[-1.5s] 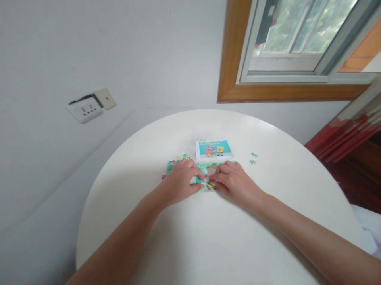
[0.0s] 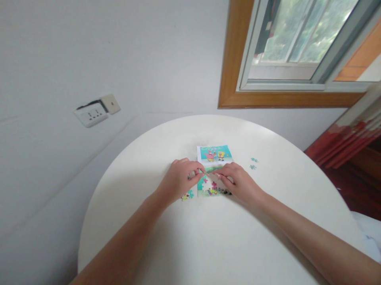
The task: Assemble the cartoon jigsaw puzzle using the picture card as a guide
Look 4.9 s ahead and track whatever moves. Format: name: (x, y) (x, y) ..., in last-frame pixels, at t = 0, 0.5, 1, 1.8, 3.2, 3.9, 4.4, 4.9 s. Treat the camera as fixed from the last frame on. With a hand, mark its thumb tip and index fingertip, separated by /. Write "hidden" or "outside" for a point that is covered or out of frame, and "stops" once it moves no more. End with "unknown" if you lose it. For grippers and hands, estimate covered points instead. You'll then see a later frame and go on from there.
left hand: (203, 175)/(204, 174) (202, 173)/(205, 170) (199, 177)/(204, 175) (199, 178)/(203, 174) (199, 177)/(204, 174) (197, 173)/(204, 171) (175, 158)/(182, 158) (162, 165)/(168, 164)
right hand: (219, 175)/(212, 175) (212, 169)/(208, 168) (210, 170)/(207, 174) (212, 170)/(206, 174) (216, 182)/(209, 178) (225, 176)/(212, 172) (220, 180)/(209, 175) (232, 170)/(224, 163)

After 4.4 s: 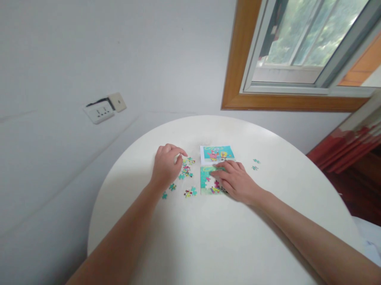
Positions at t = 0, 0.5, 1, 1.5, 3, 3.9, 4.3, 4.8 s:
teal puzzle piece with pink tip: hidden (171, 180) (171, 180) (170, 177) (180, 167) (213, 170) stops
left hand: (180, 157)/(186, 156) (167, 163)/(172, 162) (166, 178)/(167, 175) (164, 178)/(166, 178) (167, 173)/(173, 170) (205, 171)/(210, 169) (208, 177)/(212, 175) (208, 177)/(212, 175)
right hand: (223, 179)/(212, 174) (234, 170)/(227, 163) (195, 180)/(186, 180) (171, 182)/(168, 178) (183, 172)/(181, 171) (217, 171)/(213, 167) (217, 171)/(216, 172) (216, 171)/(217, 171)

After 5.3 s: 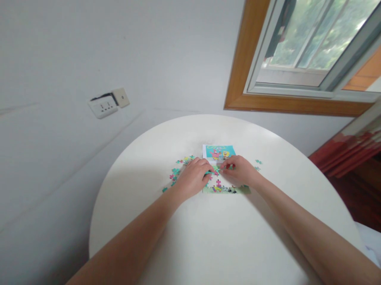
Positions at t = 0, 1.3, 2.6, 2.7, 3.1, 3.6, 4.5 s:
teal puzzle piece with pink tip: (217, 169) (223, 163) (191, 167) (191, 167) hidden hidden hidden
left hand: (210, 175)/(213, 174) (185, 153)/(191, 151) (178, 165)/(182, 165) (178, 166)/(182, 165) (174, 163)/(179, 161) (176, 165)/(179, 163) (190, 163)/(190, 169)
right hand: (224, 170)/(221, 170) (224, 165)/(222, 167) (193, 169)/(191, 169) (194, 170)/(192, 169) (196, 164)/(195, 163) (193, 168)/(191, 166) (199, 166)/(197, 166)

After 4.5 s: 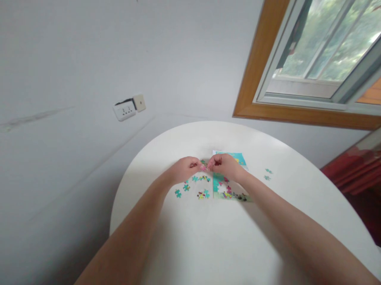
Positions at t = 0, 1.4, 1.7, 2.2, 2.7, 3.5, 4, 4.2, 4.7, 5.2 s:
pink puzzle piece: (204, 167) (231, 185) (222, 186) (221, 188) (221, 188) (226, 184) (228, 189) stops
left hand: (203, 167)/(202, 172) (217, 190)/(219, 187) (214, 190)/(217, 188) (216, 191)/(217, 188) (214, 191)/(217, 187) (222, 181)/(220, 184) (224, 184)/(222, 184) stops
right hand: (211, 170)/(209, 170) (235, 187)/(233, 187) (227, 186)/(225, 187) (222, 187)/(221, 188) (223, 187)/(221, 188) (234, 183)/(232, 188) (238, 195)/(232, 199) stops

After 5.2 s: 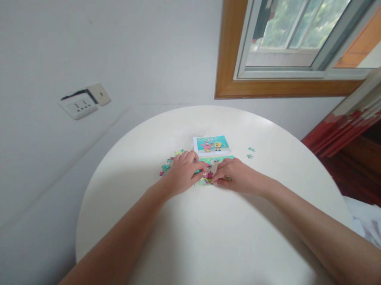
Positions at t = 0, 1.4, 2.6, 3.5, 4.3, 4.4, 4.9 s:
left hand: (204, 173)/(203, 172) (162, 150)/(166, 148) (159, 166)/(168, 159) (161, 163)/(166, 161) (156, 161)/(165, 160) (156, 161)/(165, 160) (163, 162)/(168, 161)
right hand: (216, 182)/(212, 187) (216, 177)/(206, 179) (176, 160)/(174, 159) (170, 176)/(168, 176) (176, 159)/(173, 157) (174, 161)/(172, 158) (174, 161)/(172, 160)

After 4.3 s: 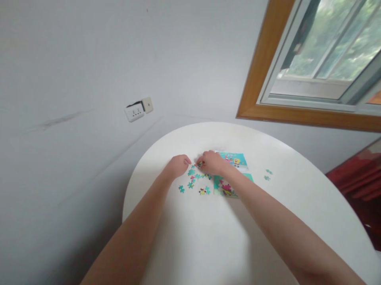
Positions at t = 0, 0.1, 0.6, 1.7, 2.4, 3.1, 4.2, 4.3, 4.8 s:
pink and teal patterned puzzle piece: (198, 165) (198, 166) (196, 165) (241, 175) (234, 183) (235, 188) (232, 184) stops
left hand: (185, 164)/(191, 165) (184, 164)/(190, 165) (189, 166)/(192, 166) (233, 177)/(231, 177) (230, 182)/(233, 181) (231, 183)/(233, 182) (226, 183)/(226, 181) stops
right hand: (201, 166)/(197, 164) (199, 167)/(196, 164) (198, 167)/(196, 166) (242, 178)/(239, 180) (243, 186)/(236, 187) (240, 191)/(237, 193) (240, 191)/(234, 191) (239, 191)/(232, 190) (237, 193)/(233, 193)

